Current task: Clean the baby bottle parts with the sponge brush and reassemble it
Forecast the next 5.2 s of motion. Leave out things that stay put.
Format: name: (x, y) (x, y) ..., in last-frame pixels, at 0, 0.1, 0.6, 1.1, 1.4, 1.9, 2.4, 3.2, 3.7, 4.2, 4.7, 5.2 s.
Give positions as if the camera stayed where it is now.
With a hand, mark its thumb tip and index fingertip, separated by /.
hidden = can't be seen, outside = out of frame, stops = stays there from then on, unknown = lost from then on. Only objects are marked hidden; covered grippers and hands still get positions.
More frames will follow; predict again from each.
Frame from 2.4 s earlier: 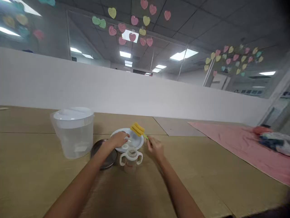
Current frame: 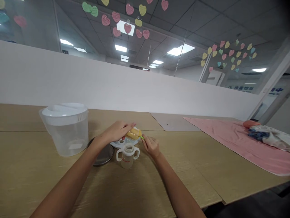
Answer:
yellow sponge brush with green handle: (138, 134) (139, 133) (137, 131) (138, 130) (134, 130) (137, 128) (136, 129) (135, 130) stops
clear bottle cap: (129, 130) (129, 130) (121, 124) (128, 127) (120, 125) (97, 142) (101, 143) stops
clear silicone nipple: hidden hidden hidden hidden hidden hidden hidden (125, 131) (129, 128) (123, 122) (102, 153) (101, 154)
left hand: (135, 125)/(129, 136) (136, 127)/(134, 132) (127, 121)/(127, 123) (133, 124)/(133, 123) (119, 127)/(120, 121) (94, 145)/(98, 141) (108, 135)/(110, 133) (123, 128)/(125, 127) (128, 126)/(129, 124) (119, 119)/(119, 120) (103, 147)/(103, 146) unknown

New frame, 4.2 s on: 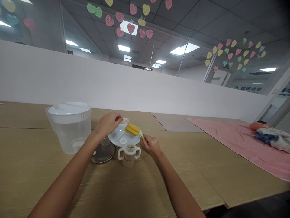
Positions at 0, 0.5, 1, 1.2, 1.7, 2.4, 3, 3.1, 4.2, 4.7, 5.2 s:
yellow sponge brush with green handle: (135, 131) (136, 131) (136, 130) (136, 130) (139, 128) (139, 128) (138, 129) (138, 129) (133, 125) (131, 127) (131, 128)
baby bottle with white handles: (129, 156) (129, 156) (129, 156) (129, 156) (129, 156) (129, 156) (129, 156) (129, 156) (119, 122) (119, 125) (117, 120)
clear silicone nipple: (125, 121) (104, 151) (103, 152) (103, 152) (103, 153) (103, 153) hidden hidden hidden hidden hidden
white screw collar ring: (123, 141) (123, 141) (123, 141) (124, 140) (128, 129) (122, 119) (103, 154) stops
left hand: (121, 119)/(122, 120) (105, 145)/(106, 144) unknown

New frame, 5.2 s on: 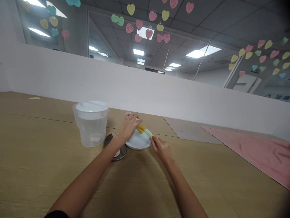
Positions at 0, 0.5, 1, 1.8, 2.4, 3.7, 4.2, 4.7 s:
yellow sponge brush with green handle: (144, 130) (159, 139) (156, 139) (157, 141) (158, 141) (161, 152) stops
baby bottle with white handles: (130, 121) (133, 119) (150, 154) (144, 158) stops
thin wire straw brush: (136, 138) (136, 138) (136, 138) (136, 138) (136, 138) (154, 134) (154, 137) (154, 139)
left hand: (137, 123)/(142, 122) (137, 120)/(132, 110) (149, 161)/(159, 146) (150, 150)/(148, 145) (147, 141)/(141, 141) (148, 137)/(153, 136) (148, 139)/(152, 138) unknown
right hand: (152, 139)/(152, 139) (163, 143)/(162, 146) (159, 147)/(159, 149) (158, 144)/(159, 149) (158, 143)/(159, 147) (160, 134)/(158, 134) stops

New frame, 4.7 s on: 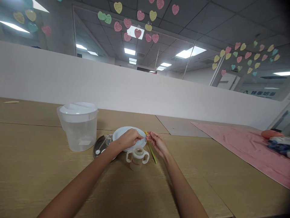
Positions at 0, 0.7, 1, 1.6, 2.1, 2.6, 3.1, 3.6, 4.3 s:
thin wire straw brush: (144, 137) (143, 137) (145, 134) (144, 137) (140, 139) (141, 139) (155, 111) (146, 119) (140, 115)
bottle straw with round disc and white weight: (100, 148) (100, 148) (100, 148) (100, 148) (100, 148) (99, 153) (126, 120) (133, 122) (134, 123)
right hand: (151, 132)/(148, 133) (149, 133)/(147, 134) (152, 132)/(150, 132) (151, 132)/(148, 133) (153, 131)/(151, 131) (152, 130)/(151, 131) (168, 111)/(160, 114) (151, 120)/(145, 122) (143, 114)/(140, 118)

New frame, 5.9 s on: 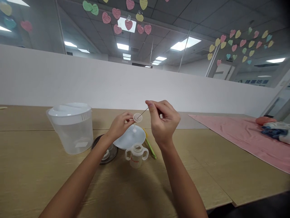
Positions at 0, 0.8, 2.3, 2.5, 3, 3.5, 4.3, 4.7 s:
clear silicone nipple: hidden hidden hidden hidden (122, 121) (125, 118) (120, 117) (129, 127)
white screw collar ring: (106, 156) (106, 156) (106, 156) (103, 155) (121, 126) (125, 126) (121, 123) (133, 126)
thin wire straw brush: (145, 111) (135, 125) (131, 134) (131, 135) (125, 137) stops
bottle straw with round disc and white weight: (137, 117) (131, 137) (138, 147) (138, 147) (138, 147) (138, 147) hidden hidden
left hand: (136, 120)/(137, 121) (129, 138)/(131, 140) (107, 147)/(108, 145) (107, 151)/(109, 149) (121, 122)/(126, 122) (124, 109)/(129, 107) (113, 108)/(116, 105) (125, 119)/(132, 117)
right hand: (152, 102)/(145, 104) (143, 117)/(141, 119) (145, 130)/(144, 132) (145, 129)/(145, 132) (137, 116)/(134, 119) (125, 112)/(118, 110) (125, 112)/(118, 109) (126, 126)/(123, 121)

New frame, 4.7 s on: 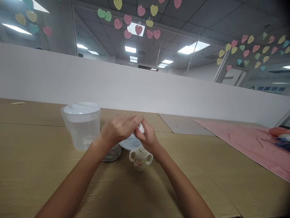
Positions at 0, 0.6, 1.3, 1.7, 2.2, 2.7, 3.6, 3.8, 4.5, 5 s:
clear silicone nipple: (136, 129) (144, 142) (143, 144) (143, 145) (141, 145) stops
white screw collar ring: (141, 128) (144, 146) (140, 150) (141, 150) (140, 150) (139, 150) stops
left hand: (134, 121)/(140, 119) (140, 162)/(138, 146) (140, 161)/(138, 145) (140, 160)/(138, 146) (139, 159)/(136, 145) (139, 159)/(136, 144) (139, 158)/(135, 151) (138, 158)/(136, 153) (140, 159)/(137, 146) (139, 158)/(138, 146)
right hand: (134, 128)/(131, 123) (149, 139)/(145, 140) (141, 146)/(140, 145) (146, 143)/(144, 146) (146, 147)/(142, 145) (143, 142)/(136, 145) (146, 145)/(143, 141) (144, 148)/(142, 141) (149, 150)/(146, 147) (144, 153)/(142, 148)

